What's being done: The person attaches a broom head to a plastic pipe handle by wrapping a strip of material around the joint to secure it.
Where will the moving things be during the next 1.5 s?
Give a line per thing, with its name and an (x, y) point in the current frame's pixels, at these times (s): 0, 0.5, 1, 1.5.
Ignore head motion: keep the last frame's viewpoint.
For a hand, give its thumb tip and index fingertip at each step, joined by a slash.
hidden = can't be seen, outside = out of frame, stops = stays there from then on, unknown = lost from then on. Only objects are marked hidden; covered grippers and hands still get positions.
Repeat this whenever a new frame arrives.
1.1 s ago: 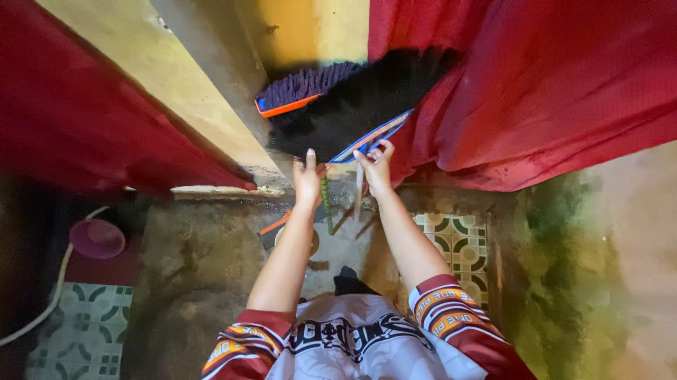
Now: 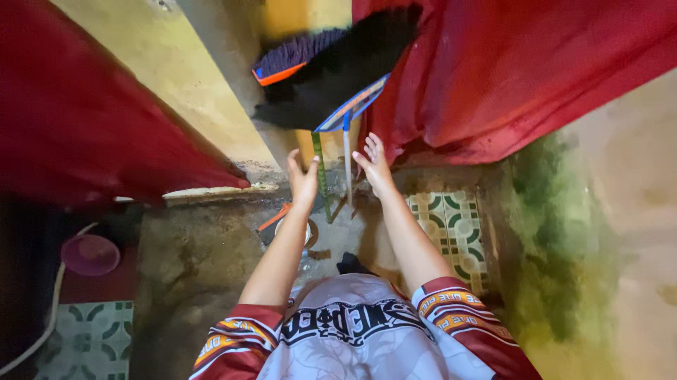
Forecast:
left hand: (316, 159)/(297, 150) (296, 237)/(282, 214) (275, 319)/(268, 292) outside
right hand: (355, 154)/(370, 134) (317, 241)/(334, 220) (297, 324)/(312, 307) outside

